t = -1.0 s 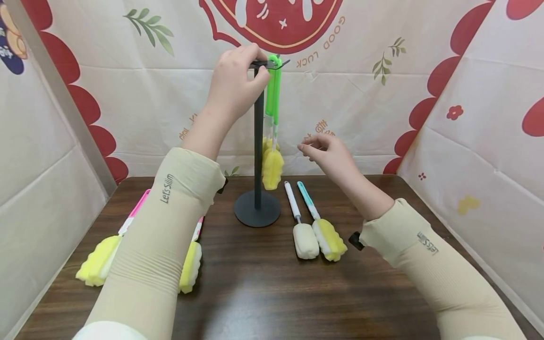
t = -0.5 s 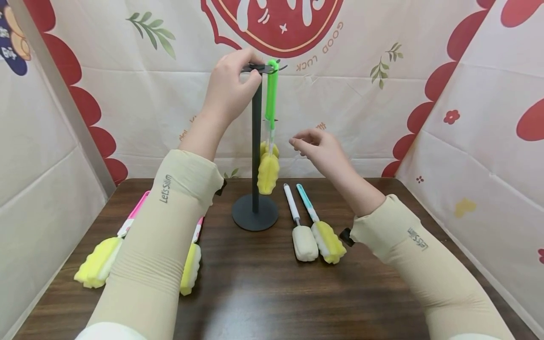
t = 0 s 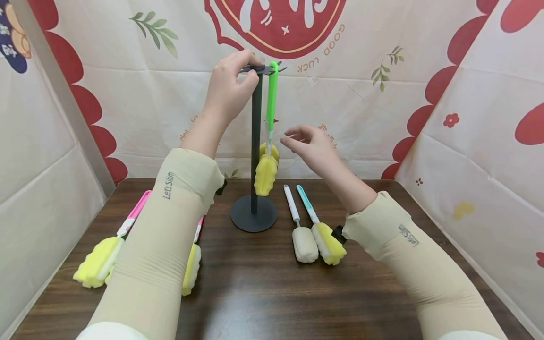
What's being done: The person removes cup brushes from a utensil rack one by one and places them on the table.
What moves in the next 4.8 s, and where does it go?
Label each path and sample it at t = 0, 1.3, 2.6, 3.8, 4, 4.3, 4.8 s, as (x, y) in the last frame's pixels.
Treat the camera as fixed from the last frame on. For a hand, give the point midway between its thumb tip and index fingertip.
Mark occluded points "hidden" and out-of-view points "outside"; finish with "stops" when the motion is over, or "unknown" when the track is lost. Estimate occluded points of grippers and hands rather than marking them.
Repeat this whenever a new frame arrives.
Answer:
green-handled yellow sponge brush: (270, 135) (270, 136) (273, 136) (278, 134) (281, 134) (283, 135) (285, 140)
right hand: (291, 137) (278, 134) (280, 133) (286, 130) (288, 130) (290, 131) (293, 137)

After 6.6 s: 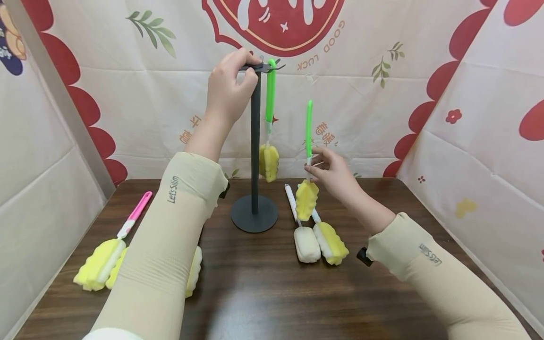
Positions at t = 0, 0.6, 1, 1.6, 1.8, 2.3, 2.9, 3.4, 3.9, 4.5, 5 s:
green-handled yellow sponge brush: (309, 164) (319, 170) (326, 176) (339, 179) (341, 180) (348, 185) (351, 193) (352, 199) (352, 203) (350, 206) (347, 209)
right hand: (315, 158) (326, 164) (333, 169) (345, 171) (347, 172) (354, 177) (356, 184) (357, 191) (357, 194) (355, 196) (352, 199)

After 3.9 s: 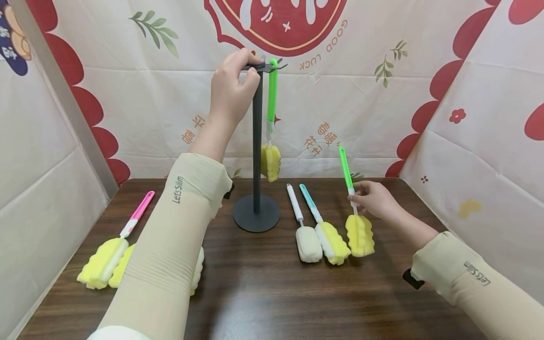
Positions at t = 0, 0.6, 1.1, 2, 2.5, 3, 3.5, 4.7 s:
green-handled yellow sponge brush: (354, 203) (352, 206) (349, 209) (345, 213) (346, 216) (346, 218) (345, 220) (343, 223)
right hand: (359, 194) (357, 196) (354, 199) (350, 202) (348, 206) (349, 210) (347, 211) (345, 217)

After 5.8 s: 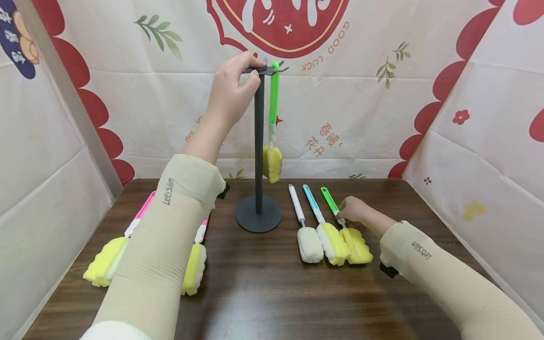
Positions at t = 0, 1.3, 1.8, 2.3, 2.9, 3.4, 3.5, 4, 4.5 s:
left hand: (269, 69) (267, 67) (277, 69) stops
right hand: (345, 215) (346, 211) (339, 204) (329, 195) (316, 183) (308, 172) (307, 170) (303, 157) (296, 146)

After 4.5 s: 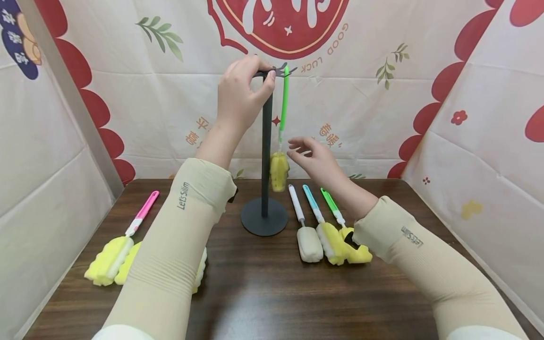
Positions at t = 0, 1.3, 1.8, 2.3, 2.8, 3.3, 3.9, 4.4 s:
green-handled yellow sponge brush: (281, 133) (279, 132) (282, 135) (285, 133) (287, 133) (291, 128) (300, 131) (312, 142)
right hand: (296, 146) (285, 137) (289, 138) (293, 136) (295, 135) (299, 130) (307, 135) (319, 144)

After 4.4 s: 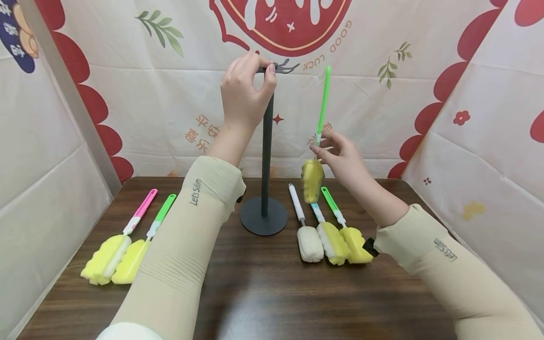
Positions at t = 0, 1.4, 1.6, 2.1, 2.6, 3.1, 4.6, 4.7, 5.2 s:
green-handled yellow sponge brush: (319, 138) (341, 162) (346, 165) (356, 173) (364, 181) (369, 190) (372, 200) (372, 200) (371, 206)
right hand: (321, 142) (345, 164) (351, 168) (361, 176) (369, 184) (374, 189) (377, 198) (378, 198) (376, 202)

